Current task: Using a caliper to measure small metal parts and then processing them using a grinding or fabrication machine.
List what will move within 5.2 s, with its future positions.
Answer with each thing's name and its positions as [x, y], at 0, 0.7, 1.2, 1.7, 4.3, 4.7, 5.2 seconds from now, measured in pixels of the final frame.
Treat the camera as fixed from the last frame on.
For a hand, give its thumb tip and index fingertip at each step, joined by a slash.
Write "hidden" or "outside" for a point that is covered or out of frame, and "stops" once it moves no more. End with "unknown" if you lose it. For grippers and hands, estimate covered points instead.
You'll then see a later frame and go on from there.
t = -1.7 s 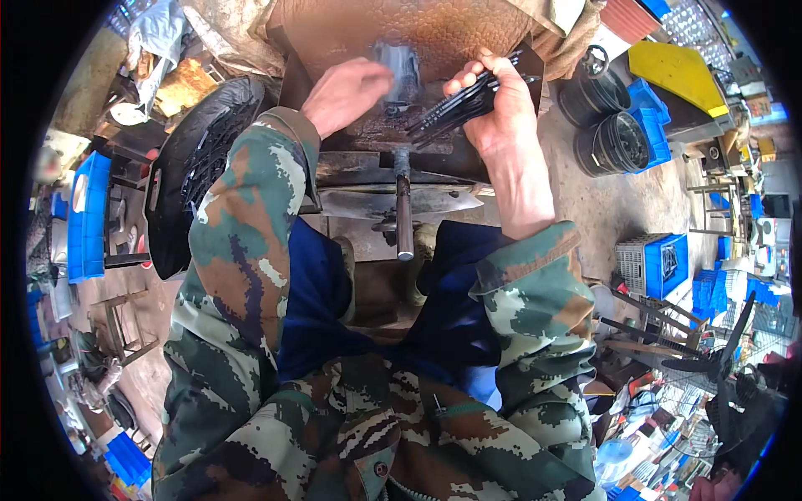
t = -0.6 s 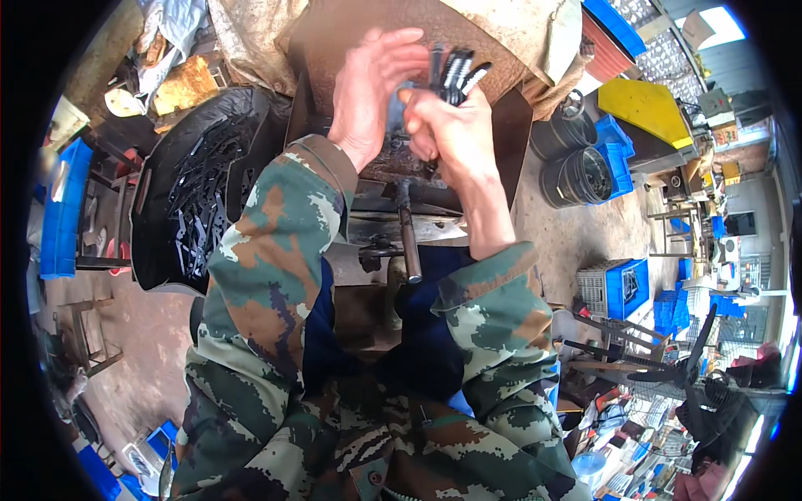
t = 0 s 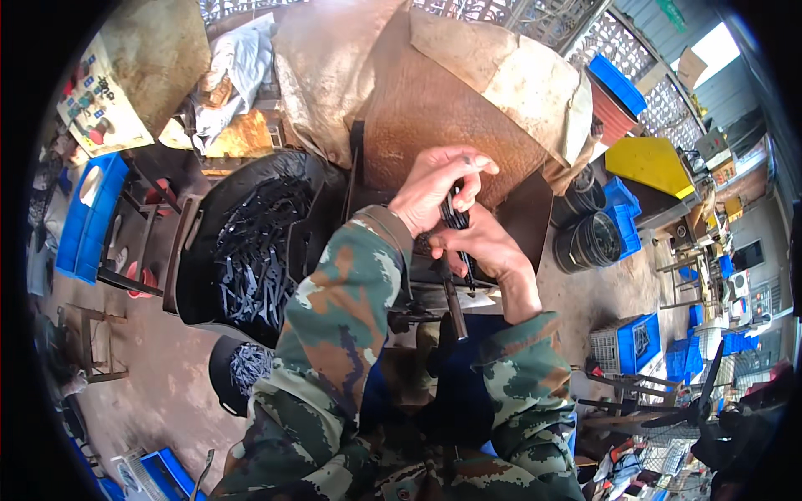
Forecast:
bundle of black metal strips: [456, 223] [479, 229] [496, 246] [597, 315] hidden hidden [500, 464]
left hand: [480, 161]/[490, 174] [447, 114]/[466, 145] [466, 115]/[488, 151] [515, 192]/[522, 204] [412, 207]/[421, 200] [401, 218]/[415, 219] [390, 214]/[403, 215]
right hand: [438, 241]/[437, 219] [481, 251]/[484, 261] [493, 272]/[504, 279] [593, 351]/[586, 360] outside outside [497, 469]/[484, 472]

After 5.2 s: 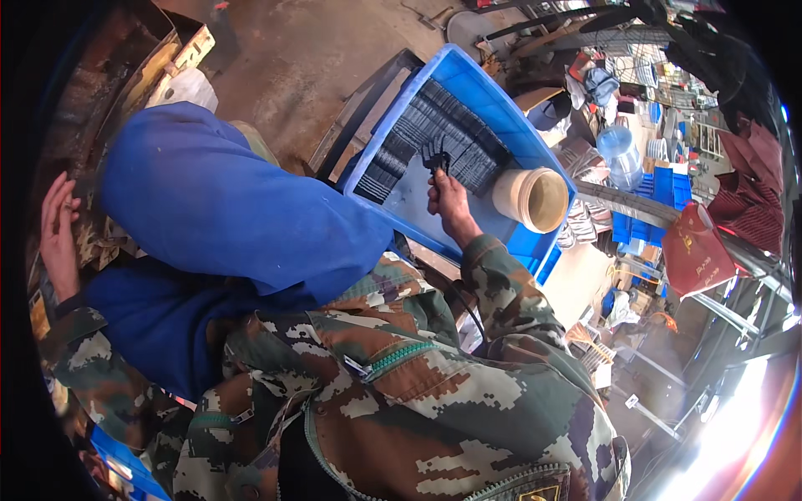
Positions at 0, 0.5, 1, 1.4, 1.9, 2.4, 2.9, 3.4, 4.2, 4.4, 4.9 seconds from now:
bundle of black metal strips: [436, 163] [410, 179] [410, 182] [407, 186] [411, 180] [408, 183] hidden hidden hidden hidden hidden
flat dark metal strip: hidden hidden hidden hidden hidden hidden hidden hidden hidden [129, 366] [132, 338]
left hand: [63, 204]/[68, 183] [63, 208]/[69, 188] [66, 209]/[71, 188] [65, 204]/[71, 184] [67, 204]/[71, 186] [69, 201]/[73, 183] [64, 195]/[67, 179] [64, 363]/[60, 352] [139, 355]/[135, 360] [131, 365]/[128, 365] [140, 340]/[134, 342]
right hand: [439, 171]/[430, 184] [410, 175]/[399, 192] [406, 188]/[417, 209] [404, 186]/[405, 199] [418, 173]/[418, 191] [416, 168]/[413, 185] [416, 182]/[422, 181] [413, 35]/[420, 64] unknown

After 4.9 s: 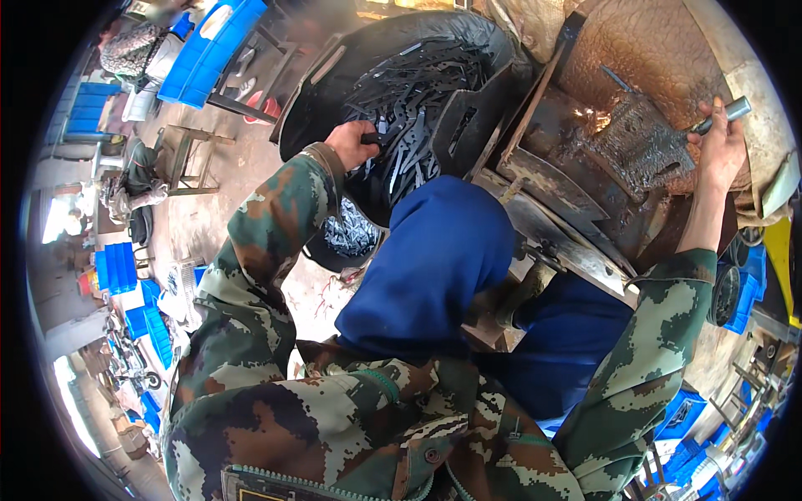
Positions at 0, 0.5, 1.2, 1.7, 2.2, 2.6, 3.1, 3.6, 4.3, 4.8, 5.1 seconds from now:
metal clamp fixture with lever handle: [657, 145] [659, 143] [674, 163] [642, 134] [639, 131] [629, 117] [684, 170] [625, 226] stops
flat dark metal strip: [617, 79] [617, 79] [617, 79] [617, 79] [617, 79] [617, 79] [617, 79] [631, 124] [643, 185] [681, 184] [675, 198]
flat dark metal strip: [376, 138] [438, 44] [697, 88] [719, 93] [718, 100] [716, 105] [715, 111] [683, 121] [641, 144] [684, 153] [630, 114]
flat dark metal strip: hidden hidden hidden hidden hidden hidden hidden hidden [632, 125] [689, 148] [634, 109]
left hand: [373, 151]/[370, 137] outside [682, 103]/[680, 100] [707, 114]/[697, 117] [715, 121]/[700, 120] [702, 109]/[682, 118] [698, 125]/[685, 123] [671, 135]/[654, 128] [620, 129]/[611, 131] [675, 169]/[668, 176] [618, 119]/[613, 125]
right hand: [717, 99]/[713, 102] [716, 96]/[714, 104] [721, 103]/[718, 107] [734, 120]/[733, 123] [729, 122]/[728, 119] [723, 110]/[724, 114] [716, 109]/[713, 109] [599, 294]/[599, 278] [670, 218]/[668, 201] [706, 198]/[706, 184] [705, 209]/[700, 193]

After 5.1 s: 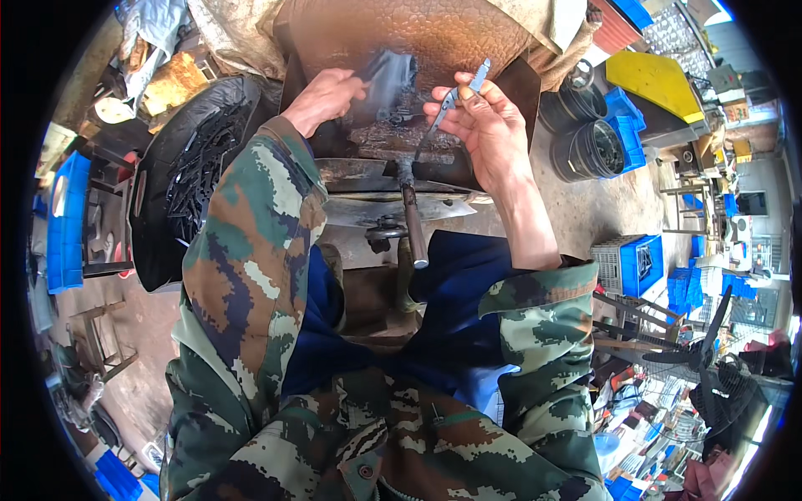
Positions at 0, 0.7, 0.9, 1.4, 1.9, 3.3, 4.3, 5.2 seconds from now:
metal clamp fixture with lever handle: [405, 165] [405, 165] [405, 165] [404, 161] [394, 103] [409, 74] [410, 78] [415, 76]
flat dark metal strip: [450, 103] [451, 117] [461, 112] [412, 207] [445, 94] [453, 71] [458, 67] hidden
flat dark metal strip: [370, 70] [400, 113] [350, 47] stops
flat dark metal strip: [373, 63] [385, 80] [388, 86] [354, 68] [354, 34] [199, 134] [168, 218] [175, 209]
left hand: [361, 82]/[365, 89] [374, 110]/[384, 104] [367, 94]/[366, 99] [340, 81]/[336, 85] [347, 47]/[351, 49] [202, 145]/[195, 138] [168, 229]/[170, 227] [178, 209]/[188, 211]
right hand: [469, 87]/[458, 79] [462, 102]/[453, 96] [446, 126]/[446, 118] [430, 225]/[404, 204] [425, 72]/[429, 67] [429, 13]/[432, 14] [428, 12]/[431, 16] [434, 12]/[437, 15]

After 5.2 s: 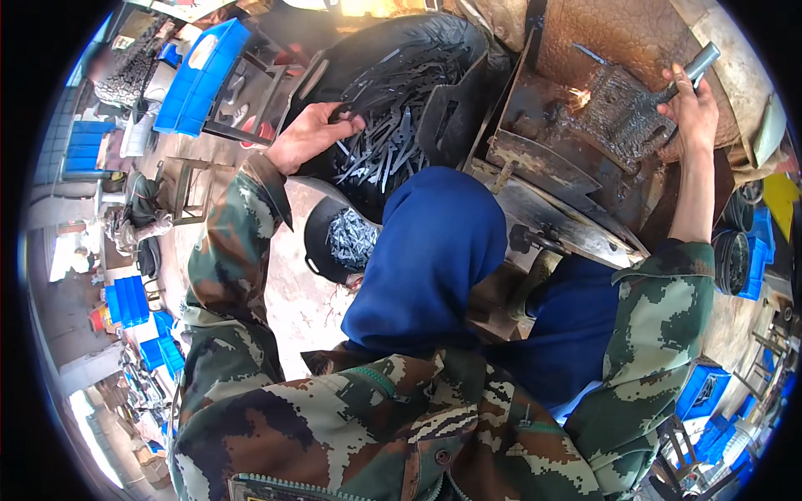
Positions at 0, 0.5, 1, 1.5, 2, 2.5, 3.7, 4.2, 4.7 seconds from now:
metal clamp fixture with lever handle: [634, 115] [628, 118] [626, 125] [635, 125] [635, 126] [634, 123] [632, 126] [623, 166] [602, 191]
flat dark metal strip: [347, 115] [554, 40] [648, 49] [638, 68] [640, 70] [628, 67] [635, 54] [622, 42] [616, 125]
flat dark metal strip: hidden [548, 45] [645, 57] [635, 79] [637, 81] [625, 75] [635, 64] [623, 46] [607, 124]
left hand: [352, 117]/[360, 123] [515, 55]/[521, 90] [631, 73]/[637, 88] [628, 89]/[628, 101] [628, 92]/[627, 105] [616, 88]/[615, 98] [632, 83]/[627, 86] [614, 66]/[613, 76] [595, 123]/[582, 112]
right hand: [672, 66]/[671, 69] [664, 63]/[661, 66] [659, 68]/[657, 71] [665, 71]/[664, 75] [665, 70]/[663, 74] [660, 65]/[658, 72] [664, 69]/[661, 75] [621, 202]/[627, 180] [606, 255]/[594, 224]

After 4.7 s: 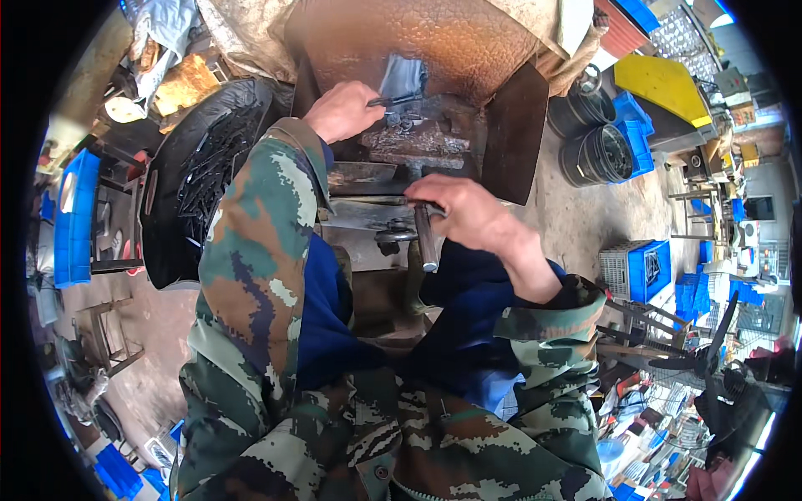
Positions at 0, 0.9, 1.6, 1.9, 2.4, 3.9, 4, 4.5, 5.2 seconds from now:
metal clamp fixture with lever handle: [415, 163] [412, 167] [412, 167] [412, 167] [413, 165] [452, 95] stops
flat dark metal strip: hidden [469, 116] [490, 130] [486, 140] [441, 194] [480, 22] stops
flat dark metal strip: [407, 120] [439, 93] [465, 110] [466, 122] [429, 189] hidden hidden hidden hidden
flat dark metal strip: [393, 100] [416, 64] [395, 107] [404, 108] [337, 58] stops
flat dark metal strip: [396, 103] [422, 63] [395, 70] [386, 73] [373, 78] [415, 36] stops
left hand: [382, 109]/[370, 105] [423, 83]/[425, 97] [379, 117]/[388, 113] [381, 107]/[382, 104] [360, 92]/[351, 90] [402, 57]/[402, 58] stops
right hand: [439, 215]/[411, 195] [457, 87]/[447, 84] [490, 92]/[477, 104] [496, 100]/[477, 103] [436, 190]/[432, 178] [452, 24]/[456, 28] stops

